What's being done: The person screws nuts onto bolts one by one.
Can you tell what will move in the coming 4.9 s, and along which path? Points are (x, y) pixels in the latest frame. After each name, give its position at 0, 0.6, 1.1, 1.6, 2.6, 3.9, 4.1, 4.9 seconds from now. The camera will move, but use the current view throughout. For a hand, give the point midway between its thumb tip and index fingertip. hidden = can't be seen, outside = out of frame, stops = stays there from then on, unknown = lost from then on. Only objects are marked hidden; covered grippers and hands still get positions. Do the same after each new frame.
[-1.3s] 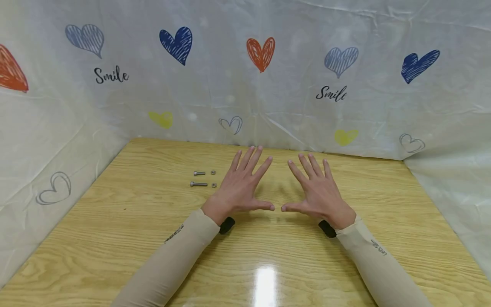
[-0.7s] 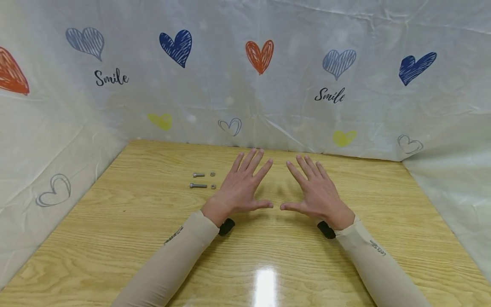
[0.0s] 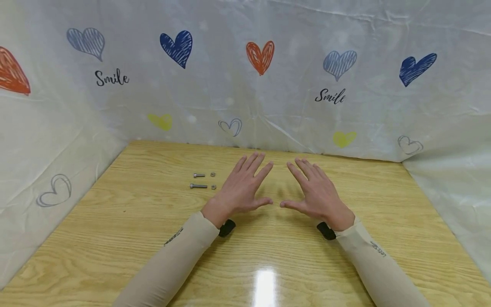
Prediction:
left hand: (257, 181) (255, 181) (250, 180) (244, 181) (225, 181) (197, 183) (194, 184) (184, 187)
right hand: (269, 183) (267, 182) (263, 181) (258, 180) unknown

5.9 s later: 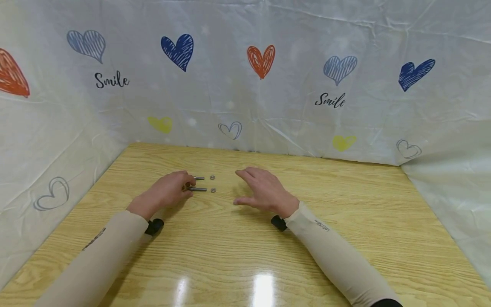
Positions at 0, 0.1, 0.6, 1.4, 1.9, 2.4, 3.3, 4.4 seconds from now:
right hand: (221, 186) (221, 186) (216, 188) (212, 188) (208, 189) (204, 187) (199, 187) (201, 192)

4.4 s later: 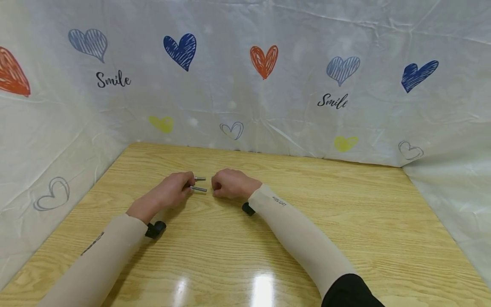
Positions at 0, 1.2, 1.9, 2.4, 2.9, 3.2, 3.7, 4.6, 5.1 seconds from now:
long silver bolt: (198, 188) (202, 188) (211, 187) (218, 187) (227, 188) (231, 187) (239, 186) (250, 184) (255, 184)
silver hex nut: hidden hidden hidden (244, 186) (251, 185) (254, 185) (260, 184) (268, 185) (267, 185)
left hand: (181, 188) (185, 187) (194, 187) (201, 187) (209, 188) (213, 188) (221, 186) (231, 185) (236, 185)
right hand: (202, 192) (211, 186) (221, 186) (230, 185) (237, 185) (240, 185) (245, 184) (252, 184) (252, 185)

